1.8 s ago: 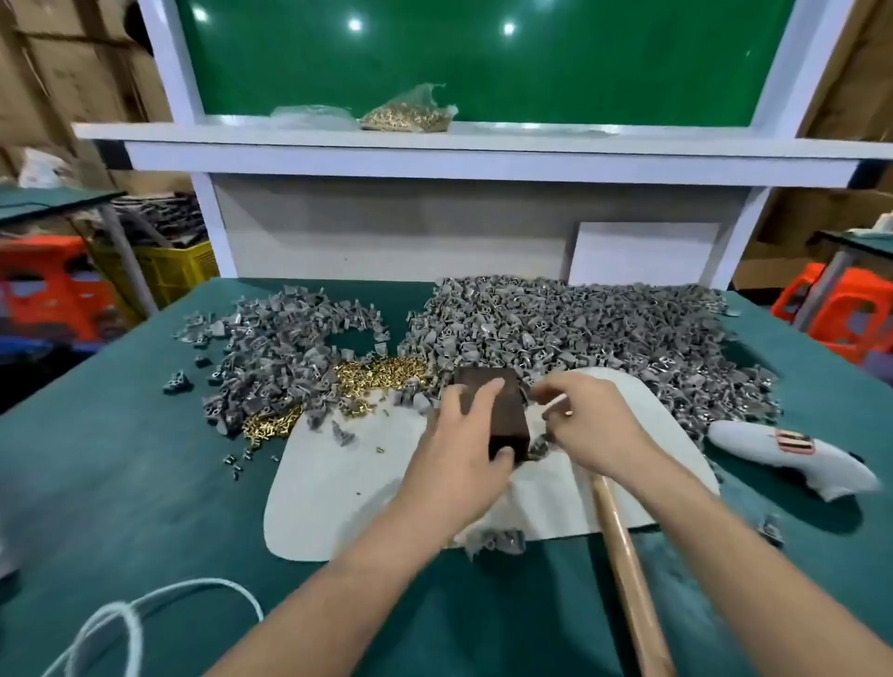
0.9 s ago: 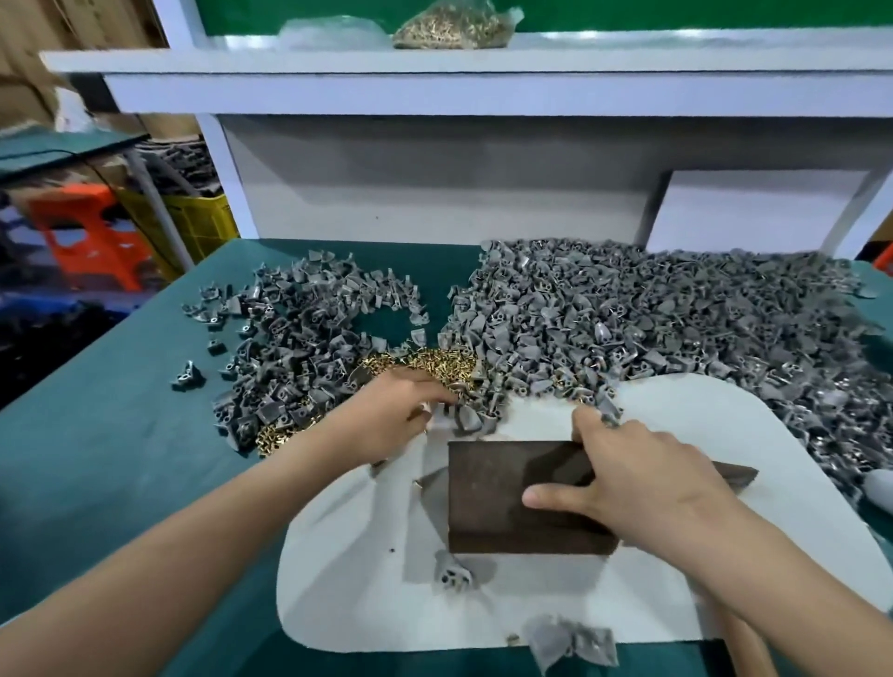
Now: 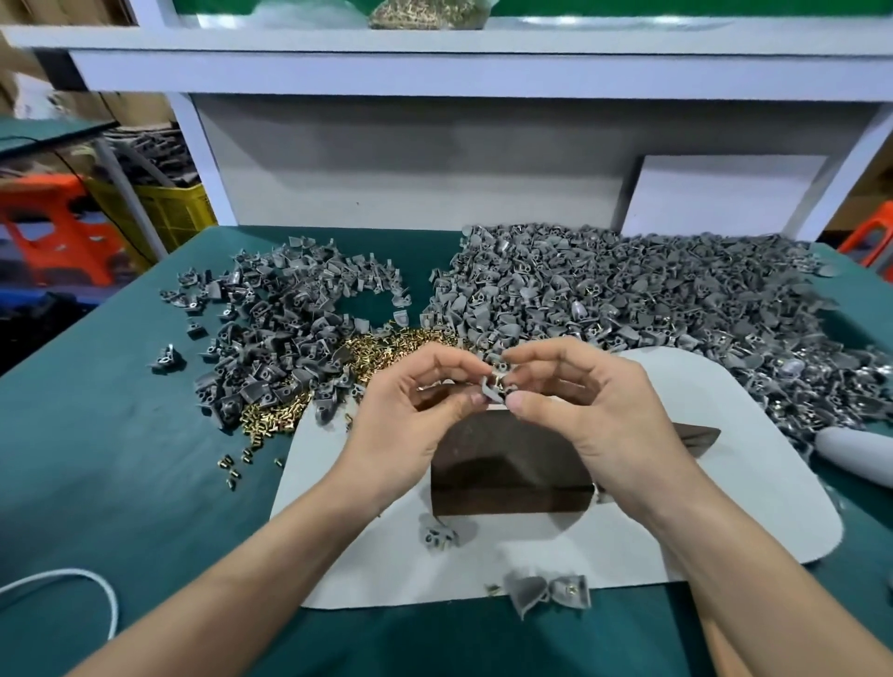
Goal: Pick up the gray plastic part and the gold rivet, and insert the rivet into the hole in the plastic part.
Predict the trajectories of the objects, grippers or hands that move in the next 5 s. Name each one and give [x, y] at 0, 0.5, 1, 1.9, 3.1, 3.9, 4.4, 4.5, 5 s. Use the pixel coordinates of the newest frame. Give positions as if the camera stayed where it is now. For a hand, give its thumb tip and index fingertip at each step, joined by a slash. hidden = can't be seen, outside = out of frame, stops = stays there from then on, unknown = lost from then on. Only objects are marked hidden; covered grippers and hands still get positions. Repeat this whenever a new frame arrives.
left hand: [487, 397]/[489, 376] [494, 399]/[504, 374] [345, 363]/[355, 358] [391, 344]/[389, 331] [379, 377]/[382, 376] [516, 426]/[516, 410] [529, 437]/[534, 420] [529, 435]/[526, 420] [521, 434]/[517, 432]
right hand: [503, 404]/[501, 362] [521, 397]/[514, 357] [563, 353]/[559, 334] [492, 364]/[478, 359] [543, 411]/[533, 422] [542, 409]/[538, 401] [531, 444]/[526, 439] [531, 441]/[526, 437] [523, 452]/[525, 449]

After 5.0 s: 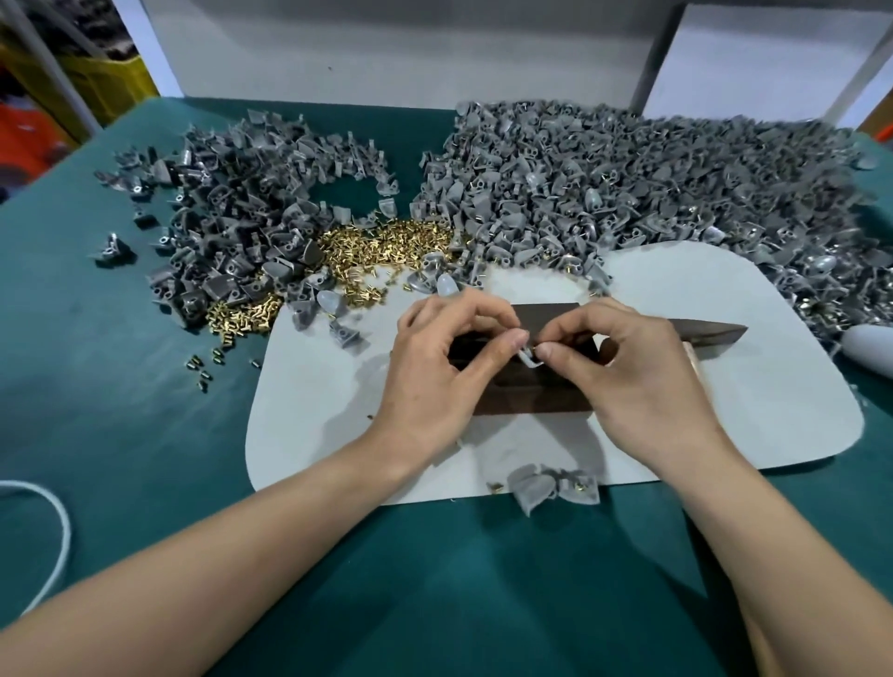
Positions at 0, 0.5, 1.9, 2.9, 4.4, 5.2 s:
left hand: [531, 329]/[528, 325] [524, 333]/[526, 325] [541, 373]/[524, 337] stops

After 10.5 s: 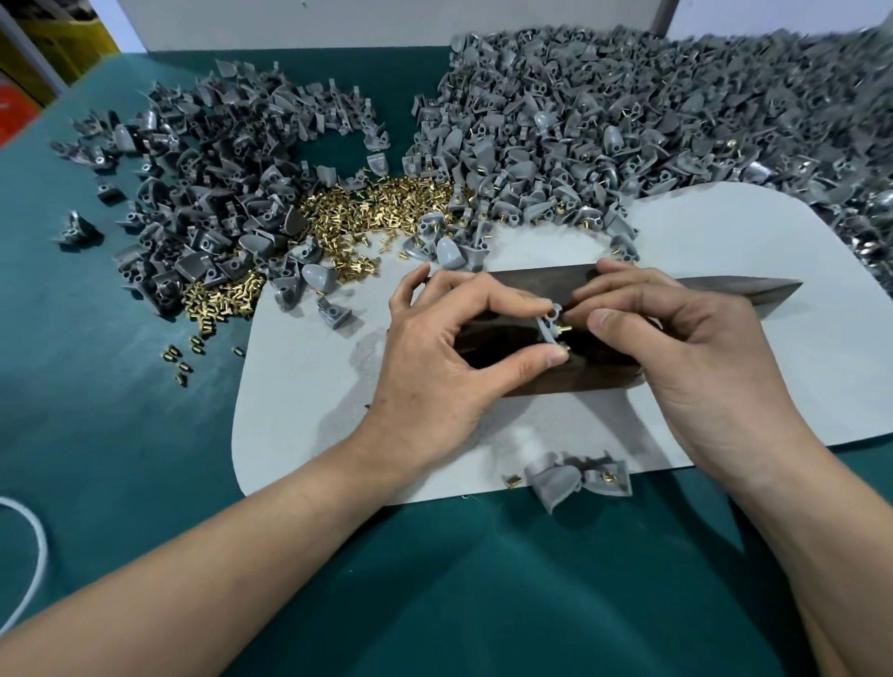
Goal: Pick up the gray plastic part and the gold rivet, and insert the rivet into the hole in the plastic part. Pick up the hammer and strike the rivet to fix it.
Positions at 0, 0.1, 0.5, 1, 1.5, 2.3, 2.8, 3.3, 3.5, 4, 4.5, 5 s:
wooden-handled hammer: [730, 288] [730, 288] [730, 288] [736, 293] [709, 198] [647, 186] [705, 255] [737, 265] stops
gray plastic part: [550, 327] [548, 327] [537, 331] [535, 333] [540, 314] [565, 325] [565, 325] [565, 325] [565, 325] [568, 323] [556, 329] [555, 334]
gold rivet: [564, 329] [561, 331] [554, 326] [542, 323] [536, 305] [496, 295] [535, 286] [583, 274] [606, 269] [569, 310] [566, 318] [564, 321]
left hand: [575, 350]/[554, 301] [573, 348]/[551, 302] [577, 343]/[540, 309] [520, 328]/[535, 271] [520, 315]/[512, 317] [513, 319]/[512, 326] [483, 305]/[499, 292] [665, 268]/[602, 237] [644, 286]/[589, 255] [568, 319]/[556, 308] [554, 297]/[552, 292] [548, 305]/[542, 309]
right hand: [581, 320]/[564, 318] [562, 327]/[562, 327] [547, 355]/[551, 330] [680, 305]/[756, 291] [723, 302]/[689, 263] [681, 308]/[653, 210] [709, 321]/[682, 311] [600, 278]/[616, 243] [603, 286]/[624, 283] [568, 307]/[570, 309] [560, 316]/[565, 321] [550, 319]/[557, 334]

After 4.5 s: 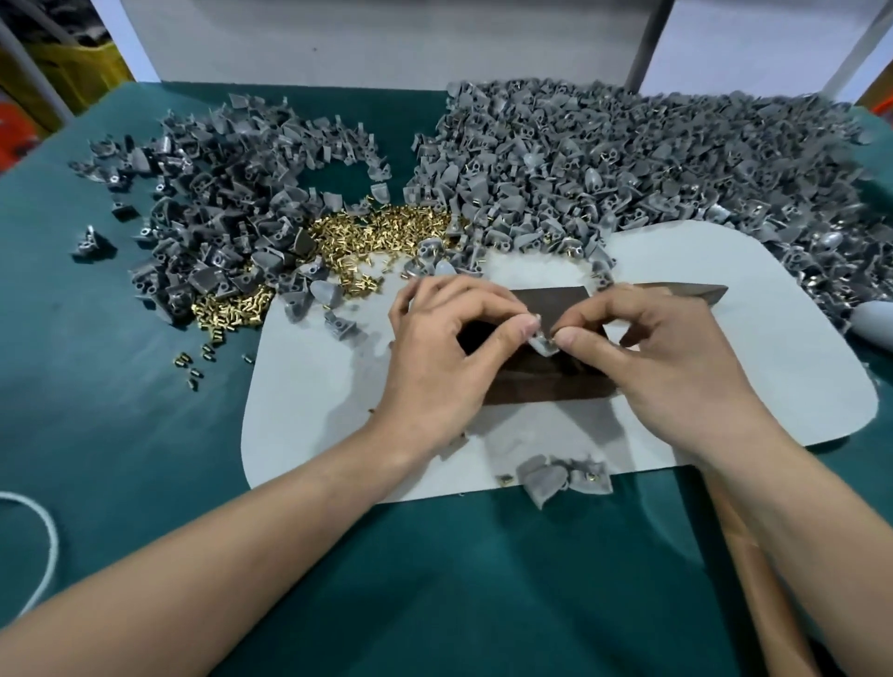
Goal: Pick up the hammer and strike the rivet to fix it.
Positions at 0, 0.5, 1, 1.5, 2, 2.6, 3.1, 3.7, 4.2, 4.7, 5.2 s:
wooden-handled hammer: [677, 292] [677, 292] [677, 292] [677, 292] [677, 292] [677, 292] [677, 292] [652, 303] [670, 224] [626, 186] [598, 248]
gold rivet: [551, 336] [550, 338] [547, 342] [543, 341] [544, 345] [548, 346] [544, 348] [531, 336] [532, 334] stops
left hand: [541, 316]/[539, 312] [536, 323]/[530, 327] [535, 326]/[527, 332] [534, 323]/[525, 334] [535, 328]/[528, 338] [540, 324]/[530, 338] [536, 331]/[525, 343] [515, 329]/[510, 334] [516, 340]/[513, 333] [520, 343]/[515, 343] [523, 342]/[517, 344]
right hand: [546, 333]/[551, 337] [538, 336]/[544, 349] [536, 345]/[539, 342] [529, 338]/[531, 336] [546, 345]/[529, 326] [544, 348]/[530, 335] [542, 350]/[530, 338] [624, 381]/[679, 377] [670, 312]/[665, 290] [641, 279]/[625, 249] [614, 322]/[593, 294]

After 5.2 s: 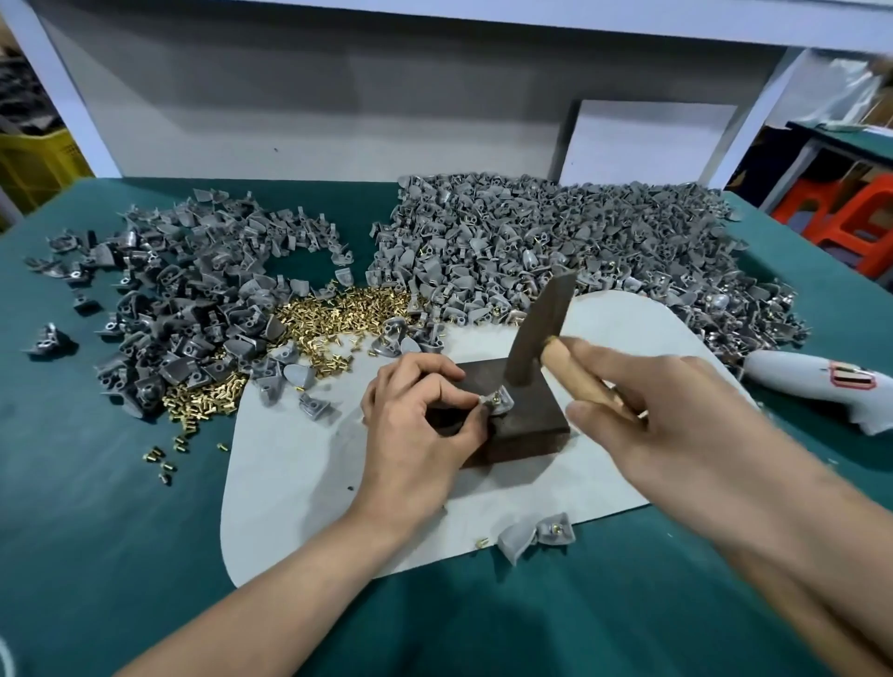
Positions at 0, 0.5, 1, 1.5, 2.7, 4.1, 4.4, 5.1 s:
wooden-handled hammer: [540, 329] [537, 334] [518, 330] [594, 301] [582, 343] [537, 345] [530, 354] [554, 318]
gray plastic part: [497, 402] [498, 404] [496, 400] [494, 350] [539, 368] [469, 395] stops
gold rivet: [498, 396] [496, 400] [496, 395] [491, 342] hidden [476, 393] hidden hidden
left hand: [487, 407]/[482, 410] [487, 406]/[485, 409] [489, 401]/[488, 403] [481, 361]/[469, 367] [559, 383]/[576, 359] [482, 406]/[471, 380] [475, 414]/[462, 399] [468, 403]/[456, 394]
right hand: [560, 390]/[541, 366] [554, 396]/[535, 361] [546, 387]/[524, 347] [617, 359]/[594, 350] [595, 395]/[589, 396] [542, 432]/[520, 368] [539, 444]/[514, 377] [568, 392]/[545, 346]

